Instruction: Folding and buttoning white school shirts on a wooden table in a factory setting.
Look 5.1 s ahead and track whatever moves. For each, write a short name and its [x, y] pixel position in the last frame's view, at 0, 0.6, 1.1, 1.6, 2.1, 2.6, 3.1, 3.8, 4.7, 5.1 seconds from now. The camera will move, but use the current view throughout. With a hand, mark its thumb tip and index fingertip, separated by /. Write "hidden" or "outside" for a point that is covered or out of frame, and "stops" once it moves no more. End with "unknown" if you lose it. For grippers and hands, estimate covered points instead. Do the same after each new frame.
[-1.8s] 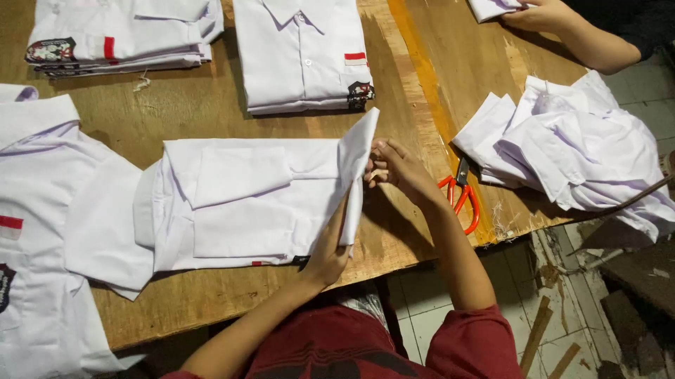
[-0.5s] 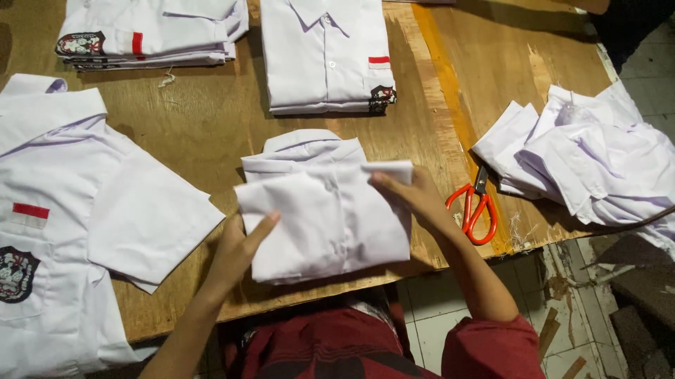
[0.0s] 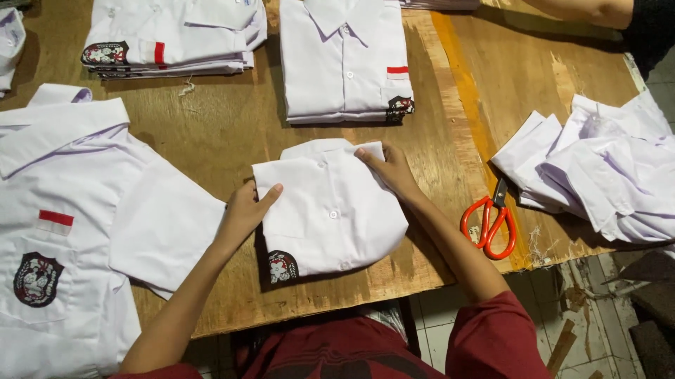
folded white school shirt: [329, 211] [329, 212] [330, 213] [329, 210] [329, 210] [334, 208] [341, 193] stops
left hand: [281, 182]/[270, 195] [283, 195]/[265, 187] [265, 188]/[249, 167] [310, 208]/[307, 178] [307, 197]/[312, 168] [292, 154]/[276, 168] [339, 160]/[346, 142] [378, 174]/[396, 160] [355, 228]/[340, 215] [314, 240]/[314, 220]
right hand: [356, 149]/[365, 148] [356, 159]/[361, 150] [360, 158]/[362, 154] [309, 187]/[298, 161] [319, 178]/[306, 155] [371, 160]/[382, 158] [404, 168]/[401, 175] [403, 237]/[411, 215] [295, 183]/[279, 167] [298, 184]/[282, 166]

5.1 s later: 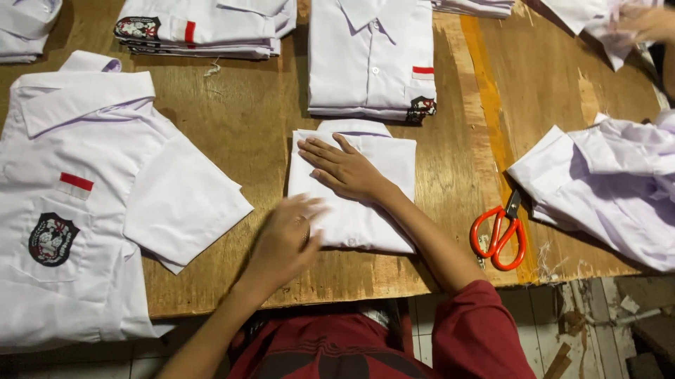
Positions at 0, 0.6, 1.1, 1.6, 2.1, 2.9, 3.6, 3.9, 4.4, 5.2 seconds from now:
left hand: [323, 230]/[325, 210] [297, 240]/[292, 230] [295, 240]/[286, 252] [294, 239]/[279, 228] [322, 226]/[313, 193] [349, 205]/[341, 169] [288, 199]/[265, 169] [336, 187]/[333, 149] [342, 167]/[340, 133] [308, 191]/[286, 164]
right hand: [313, 173]/[299, 154] [310, 176]/[298, 154] [310, 174]/[299, 153] [312, 173]/[301, 153] [312, 172]/[300, 153] [356, 201]/[362, 170] [424, 204]/[438, 177] [390, 199]/[392, 170] [373, 171]/[375, 143] [377, 220]/[373, 198]

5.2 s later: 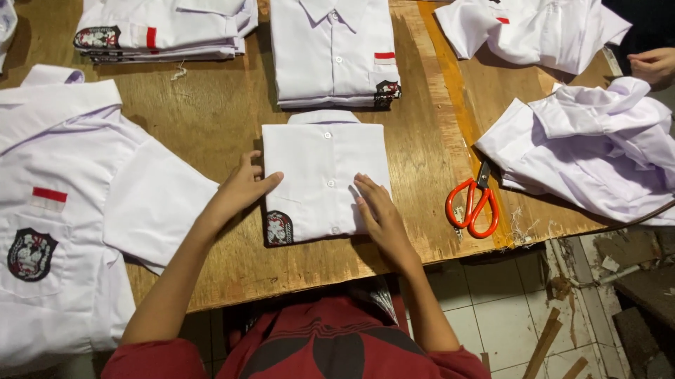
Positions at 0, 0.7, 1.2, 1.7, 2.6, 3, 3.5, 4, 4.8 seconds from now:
left hand: [286, 180]/[263, 158] [387, 175]/[367, 139] [352, 238]/[362, 217] [349, 232]/[362, 203] [284, 131]/[285, 118] [288, 135]/[287, 124] [282, 122]/[282, 133] [283, 124]/[282, 128] [322, 195]/[312, 156]
right hand: [356, 201]/[351, 181] [340, 186]/[327, 182] [407, 202]/[408, 188] [382, 192]/[398, 165] [384, 122]/[386, 123] [387, 119]/[385, 114] [384, 124]/[381, 118] [378, 137]/[382, 120] [359, 180]/[373, 154]

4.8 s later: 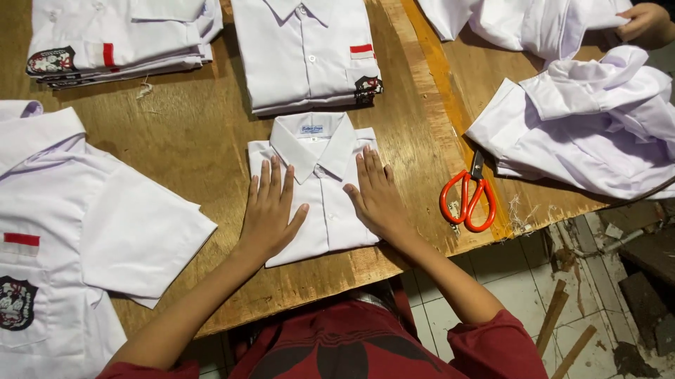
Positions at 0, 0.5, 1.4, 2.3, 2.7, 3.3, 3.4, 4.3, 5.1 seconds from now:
folded white school shirt: [317, 189] [317, 189] [317, 189] [317, 189] [320, 192] [323, 188] [323, 174] [306, 13] [304, 25]
left hand: [307, 206]/[292, 166] [305, 178]/[282, 142] [317, 214]/[307, 177] [271, 204]/[254, 185] [261, 201]/[239, 175] [274, 180]/[259, 159] [268, 172]/[261, 152] outside [299, 39]/[293, 2]
right hand: [344, 187]/[357, 156] [319, 174]/[330, 141] [319, 209]/[323, 176] [383, 178]/[387, 170] [371, 171]/[382, 160] [385, 171]/[381, 169] [388, 156]/[384, 156] outside [316, 24]/outside

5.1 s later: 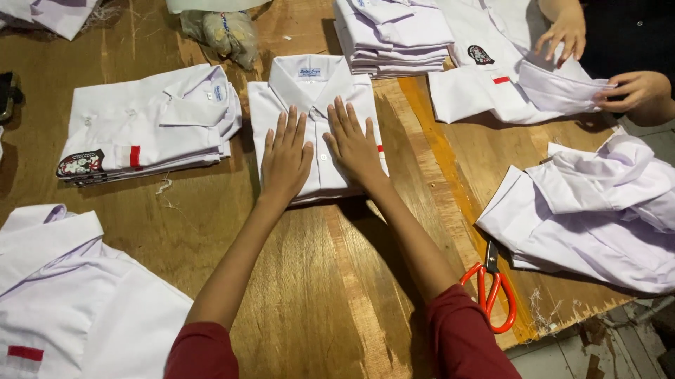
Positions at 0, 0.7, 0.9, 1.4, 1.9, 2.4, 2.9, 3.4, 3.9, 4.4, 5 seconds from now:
unbuttoned white school shirt: [61, 311] [61, 311] [61, 311] [61, 311] [61, 311] [61, 311] [53, 367] [50, 374] [159, 346] [325, 311] [334, 309]
left hand: [310, 145]/[304, 114] [315, 190]/[310, 161] [315, 265]/[311, 231] [313, 293]/[309, 258] [71, 376]/[56, 361] outside outside outside outside/[256, 378] [489, 328]/[484, 313] [287, 270]/[255, 240]
right hand: [326, 133]/[329, 107] [332, 170]/[322, 156] [324, 248]/[321, 222] [323, 283]/[326, 250] [156, 337]/[137, 311] [120, 294]/[124, 266] [151, 280]/[161, 269] [139, 281]/[155, 272] [235, 190]/[239, 178] [428, 185]/[432, 171] [409, 259]/[433, 232]

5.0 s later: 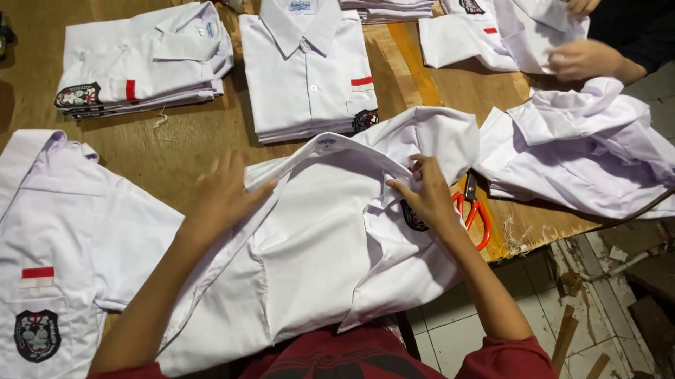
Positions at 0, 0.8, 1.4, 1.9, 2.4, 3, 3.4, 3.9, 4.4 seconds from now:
unbuttoned white school shirt: [322, 237] [342, 246] [331, 244] [329, 246] [330, 241] [331, 248] [324, 243] [323, 236] [334, 245]
left hand: [276, 186]/[246, 162] [320, 195]/[343, 173] [287, 189]/[275, 190] [301, 178]/[300, 166] [293, 195]/[292, 161] [317, 198]/[312, 170] [251, 166]/[259, 154] [262, 167]/[279, 121] [330, 180]/[325, 161]
right hand: [390, 184]/[412, 158] [357, 174]/[354, 171] [381, 152]/[385, 150] [316, 172]/[309, 159] [339, 176]/[339, 147] [335, 192]/[314, 154] [374, 146]/[358, 138] [387, 128]/[390, 107] [341, 182]/[348, 154]

